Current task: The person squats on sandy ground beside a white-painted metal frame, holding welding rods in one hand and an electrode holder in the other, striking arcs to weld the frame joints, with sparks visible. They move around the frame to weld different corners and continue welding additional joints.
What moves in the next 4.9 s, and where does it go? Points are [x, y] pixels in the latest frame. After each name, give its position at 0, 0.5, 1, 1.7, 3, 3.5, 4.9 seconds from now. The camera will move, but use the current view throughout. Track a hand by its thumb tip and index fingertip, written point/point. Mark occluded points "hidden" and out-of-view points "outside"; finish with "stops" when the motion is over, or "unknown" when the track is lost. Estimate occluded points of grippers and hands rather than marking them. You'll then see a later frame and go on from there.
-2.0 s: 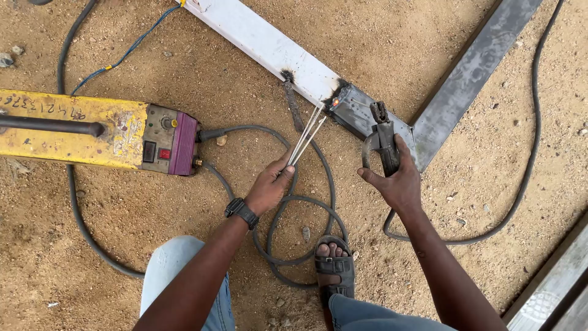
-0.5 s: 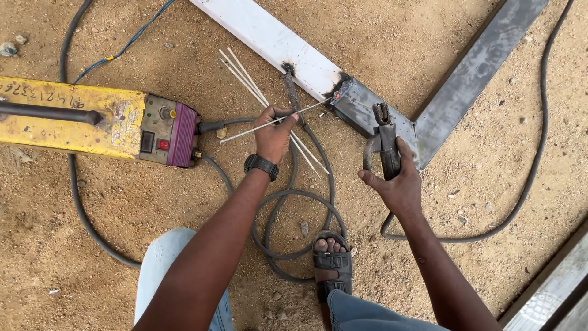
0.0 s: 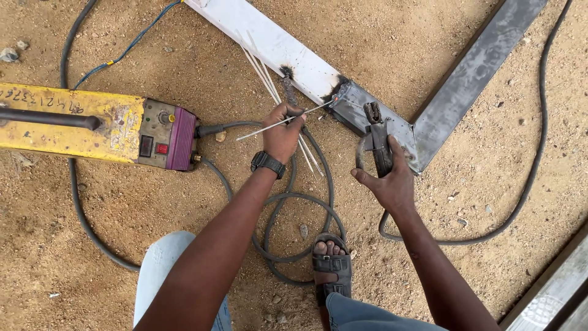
black electrode holder: [379, 143] [366, 136] [366, 136] [369, 135] [439, 245] [464, 216] [483, 222]
bunch of thin welding rods: [283, 110] [306, 95] [309, 95] [240, 136] [311, 176] [332, 177] [375, 166]
left hand: [304, 116]/[302, 114] [313, 122]/[315, 119] [317, 124]/[318, 118] [267, 143]/[263, 142] [321, 194]/[319, 188] [340, 190]/[343, 181] [379, 186]/[391, 167]
right hand: [351, 177]/[393, 140] [340, 170]/[381, 131] [340, 171]/[381, 131] [342, 169]/[384, 129] [414, 285]/[451, 241] [428, 243]/[479, 217] [438, 242]/[497, 223]

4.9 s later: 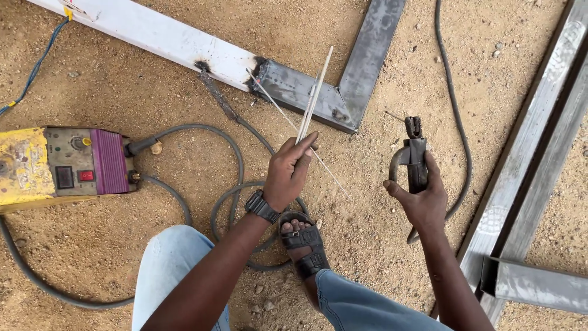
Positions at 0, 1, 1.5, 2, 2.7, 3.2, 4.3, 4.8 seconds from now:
black electrode holder: [416, 158] [370, 129] [370, 130] [370, 130] [380, 130] stops
bunch of thin welding rods: [301, 133] [243, 188] [243, 189] [241, 188] [240, 190] stops
left hand: [310, 151]/[315, 131] [254, 185]/[248, 175] [254, 189]/[249, 180] [253, 188]/[247, 178] [253, 189]/[248, 177] [249, 189]/[242, 180] stops
right hand: [383, 188]/[429, 156] [349, 164]/[381, 126] [349, 165]/[381, 127] [348, 167]/[381, 127] [355, 163]/[391, 129] [353, 163]/[385, 127] [354, 165]/[386, 127] [355, 164]/[389, 130]

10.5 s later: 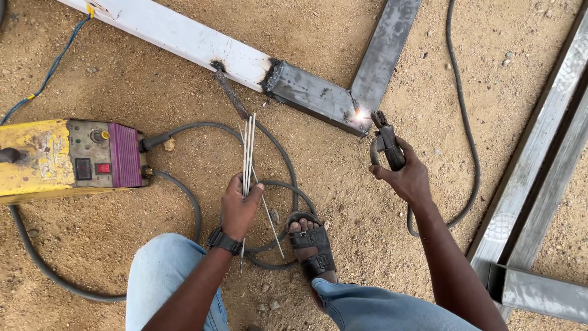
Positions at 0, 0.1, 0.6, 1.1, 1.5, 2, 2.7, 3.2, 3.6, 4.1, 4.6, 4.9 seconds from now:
right hand: [370, 172]/[398, 141] [370, 171]/[399, 142] [371, 173]/[399, 142] [370, 175]/[399, 144] [368, 175]/[399, 142] [368, 176]/[398, 143] [367, 179]/[398, 145] [367, 180]/[398, 146] [366, 180]/[401, 146] [362, 184]/[396, 150] stops

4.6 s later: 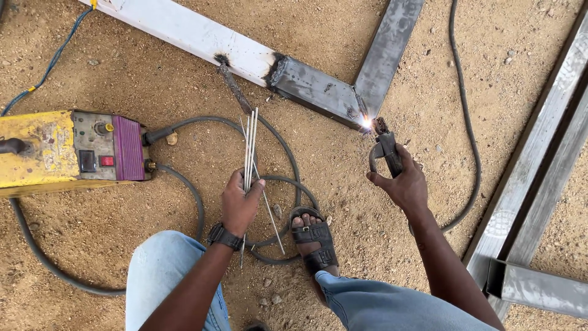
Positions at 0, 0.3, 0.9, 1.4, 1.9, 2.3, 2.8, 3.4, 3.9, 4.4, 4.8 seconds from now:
black electrode holder: [388, 148] [387, 148] [387, 149] [387, 150] [387, 152] [387, 152] [386, 153] [406, 146] [425, 179] [411, 173] [414, 184]
bunch of thin welding rods: [248, 184] [248, 184] [247, 183] [248, 183] [249, 183] [248, 183] [250, 181] [254, 180] [267, 183] [255, 179] [268, 178]
left hand: [262, 181]/[255, 175] [261, 181]/[255, 174] [261, 181]/[254, 175] [261, 181]/[255, 175] [263, 181]/[256, 175] [262, 181]/[257, 174] [259, 180]/[257, 177] [265, 181]/[263, 173] [278, 184]/[278, 182] [269, 177]/[268, 174] [277, 174]/[279, 175]
right hand: [367, 180]/[398, 146] [366, 181]/[398, 147] [367, 182]/[398, 148] [367, 183]/[398, 149] [367, 185]/[398, 151] [367, 185]/[399, 150] [366, 185]/[398, 151] [379, 176]/[418, 149] [413, 193]/[416, 182] [408, 181]/[423, 189] [400, 204]/[419, 189]

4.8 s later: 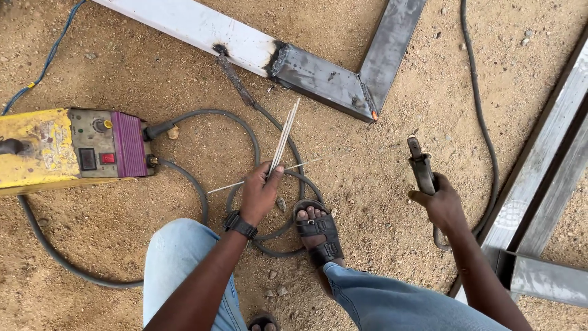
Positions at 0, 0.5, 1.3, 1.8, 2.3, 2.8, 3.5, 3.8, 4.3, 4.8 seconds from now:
black electrode holder: [423, 175] [369, 203] [367, 203] [361, 202] [359, 200] [362, 198] [374, 190] [378, 188] [378, 195] [379, 199]
bunch of thin welding rods: [272, 172] [294, 178] [283, 179] [281, 180] [279, 179] [279, 170] [326, 190] [323, 178] [309, 153] [310, 149]
left hand: [281, 168]/[283, 168] [302, 182]/[305, 162] [302, 187]/[309, 165] [298, 175]/[290, 173] [298, 172]/[286, 173] [300, 170]/[276, 162] [342, 190]/[335, 194] [341, 176]/[329, 183] [325, 164]/[310, 159] [319, 156]/[309, 152]
right hand: [408, 196]/[428, 180] [366, 229]/[370, 207] [367, 226]/[370, 210] [355, 234]/[366, 203] [357, 231]/[368, 199] [363, 231]/[371, 200] [366, 212]/[372, 194] [372, 215]/[378, 190] [381, 224]/[382, 196] [382, 226]/[380, 195]

